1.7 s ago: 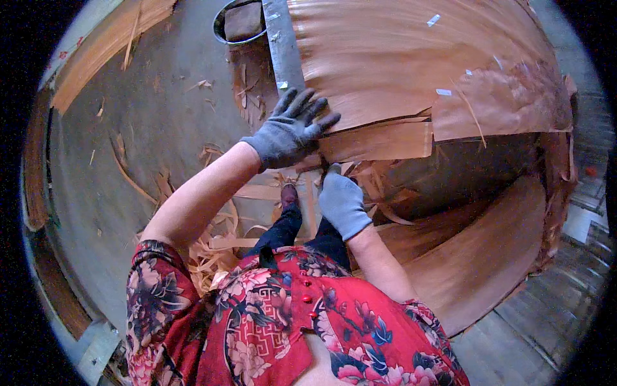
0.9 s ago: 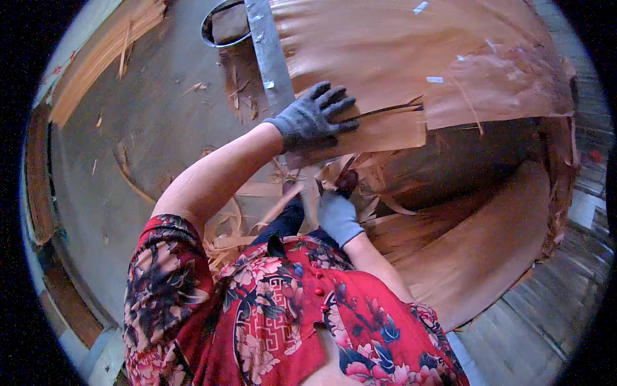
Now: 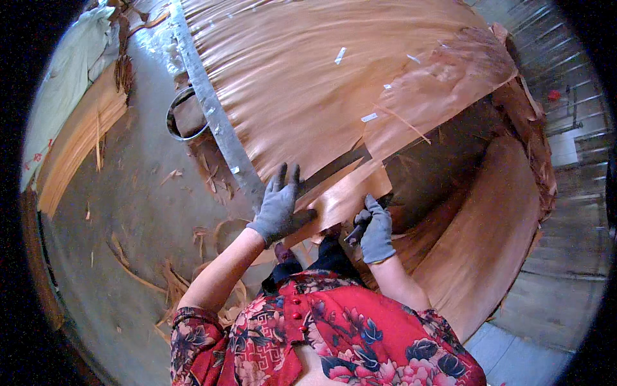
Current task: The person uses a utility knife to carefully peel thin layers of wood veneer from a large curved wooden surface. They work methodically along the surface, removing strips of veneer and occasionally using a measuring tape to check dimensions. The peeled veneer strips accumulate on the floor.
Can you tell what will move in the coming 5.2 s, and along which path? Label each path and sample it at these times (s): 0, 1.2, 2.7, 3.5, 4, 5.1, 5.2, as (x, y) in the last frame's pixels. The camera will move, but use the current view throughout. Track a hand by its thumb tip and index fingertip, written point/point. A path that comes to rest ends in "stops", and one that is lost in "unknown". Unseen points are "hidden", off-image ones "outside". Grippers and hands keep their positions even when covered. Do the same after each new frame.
black utility knife: (374, 209) (371, 200) (363, 192) (361, 190) (361, 205) (374, 209) (374, 209)
left hand: (311, 209)/(294, 165) (307, 220)/(303, 174) (344, 151)/(342, 113) (343, 151)/(341, 110) (360, 144)/(345, 109) (360, 147)/(346, 110) (356, 148)/(344, 110)
right hand: (370, 194)/(372, 208) (363, 214)/(353, 206) (347, 194)/(350, 198) (345, 192)/(348, 194) (346, 206)/(350, 199) (357, 210)/(369, 200) (356, 210)/(366, 200)

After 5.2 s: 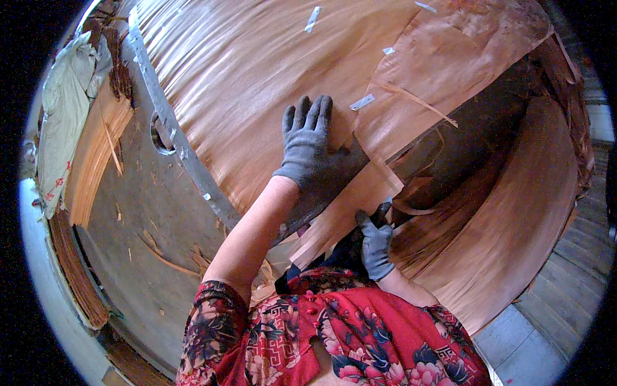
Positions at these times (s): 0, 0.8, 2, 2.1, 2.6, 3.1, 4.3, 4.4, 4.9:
black utility knife: (380, 213) (415, 162) (359, 198) (360, 194) (350, 197) (356, 194) (324, 173) (325, 171) (365, 136)
wide rectangular veneer strip: (345, 209) (371, 163) (317, 198) (317, 195) (316, 195) (318, 194) (310, 195) (315, 193) (326, 186)
left hand: (348, 147)/(325, 98) (340, 157)/(324, 107) (287, 216)/(262, 171) (286, 213)/(263, 171) (287, 213)/(265, 174) (290, 214)/(272, 179) (303, 212)/(283, 178) (314, 205)/(299, 171) (313, 203)/(300, 171)
right hand: (357, 216)/(372, 201) (394, 155)/(394, 166) (342, 194)/(342, 205) (343, 193)/(343, 201) (336, 194)/(337, 208) (341, 192)/(339, 206) (312, 174)/(325, 183) (316, 173)/(326, 181) (370, 137)/(364, 127)

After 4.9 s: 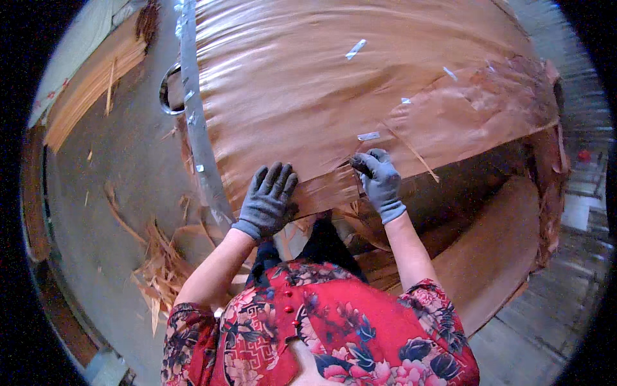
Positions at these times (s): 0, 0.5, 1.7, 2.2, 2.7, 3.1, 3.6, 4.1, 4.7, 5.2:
right hand: (363, 168)/(361, 157) (355, 168)/(356, 159) (367, 177)/(376, 174) (364, 177)/(372, 173) (365, 175)/(371, 171) (371, 174)/(377, 170) (366, 173)/(371, 168) stops

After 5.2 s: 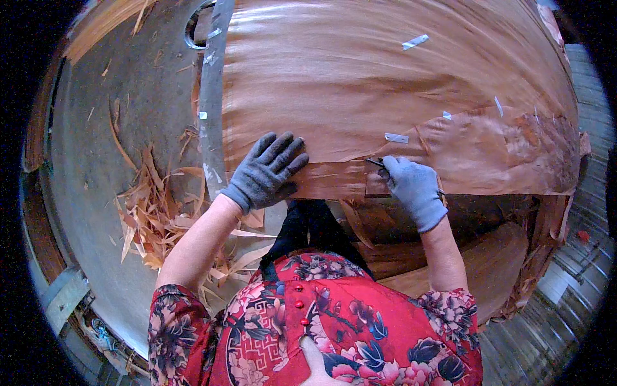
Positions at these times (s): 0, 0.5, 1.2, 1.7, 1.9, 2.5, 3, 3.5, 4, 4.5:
black utility knife: (377, 164) (378, 165) (382, 166) (379, 155) (372, 157) (383, 157) (370, 156) (391, 160) (385, 149) (397, 158)
small thin veneer sliver: hidden hidden hidden hidden hidden hidden (349, 157) (371, 164) (368, 160) (376, 165)
right hand: (382, 171)/(391, 168) (382, 172)/(389, 168) (386, 175)/(390, 167) (381, 156)/(381, 148) (378, 156)/(377, 148) (385, 157)/(385, 147) (381, 157)/(381, 151) (387, 175)/(386, 172) (383, 161)/(386, 164) (390, 173)/(391, 171)

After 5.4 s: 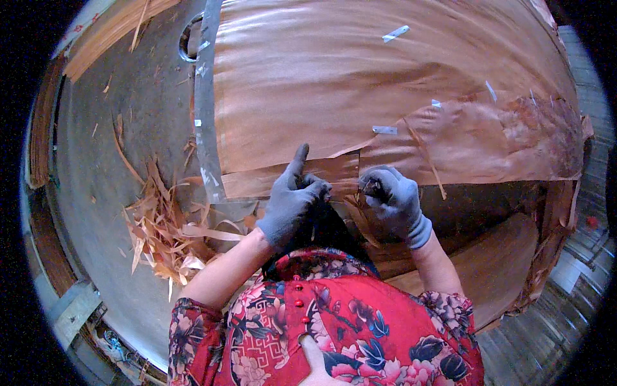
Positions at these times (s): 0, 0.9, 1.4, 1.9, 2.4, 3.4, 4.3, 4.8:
black utility knife: (374, 189) (371, 205) (392, 173) (387, 154) (375, 144) (368, 139) (404, 157) (392, 102)
small thin veneer sliver: (345, 187) (347, 185) (349, 183) (351, 158) (345, 155) (350, 154) hidden hidden
left hand: (324, 186)/(303, 149) (326, 184)/(307, 147) (333, 184)/(309, 138) (326, 153)/(316, 113) (323, 144)/(332, 123) (336, 154)/(324, 104) (340, 155)/(335, 112) (251, 182)/(212, 158)
right hand: (364, 196)/(368, 183) (372, 199)/(373, 187) (370, 182)/(372, 171) (375, 161)/(375, 163) (365, 149)/(375, 143) (365, 147)/(375, 136) (389, 156)/(393, 163) (385, 110)/(387, 97)

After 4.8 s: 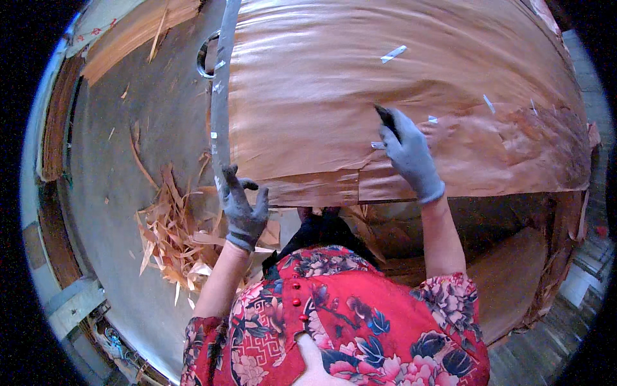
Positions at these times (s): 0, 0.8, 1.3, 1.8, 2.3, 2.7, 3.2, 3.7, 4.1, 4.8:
black utility knife: (387, 119) (308, 77) (331, 79) stops
long white paper tape strip: hidden hidden outside outside outside outside outside (155, 28) (183, 18) (184, 63)
left hand: (261, 190)/(226, 165) (207, 243)/(178, 229) (162, 216)/(140, 203) (163, 109)/(148, 86) outside outside outside (128, 40)/(138, 21) (167, 50)/(185, 25) (174, 61)/(187, 55)
right hand: (382, 126)/(385, 115) (323, 83)/(319, 63) (290, 88)/(291, 81) (293, 105)/(290, 98) (272, 43)/(282, 32) (271, 58)/(283, 54) (271, 46)/(281, 39) outside (164, 52)/(169, 52) (180, 74)/(199, 56)

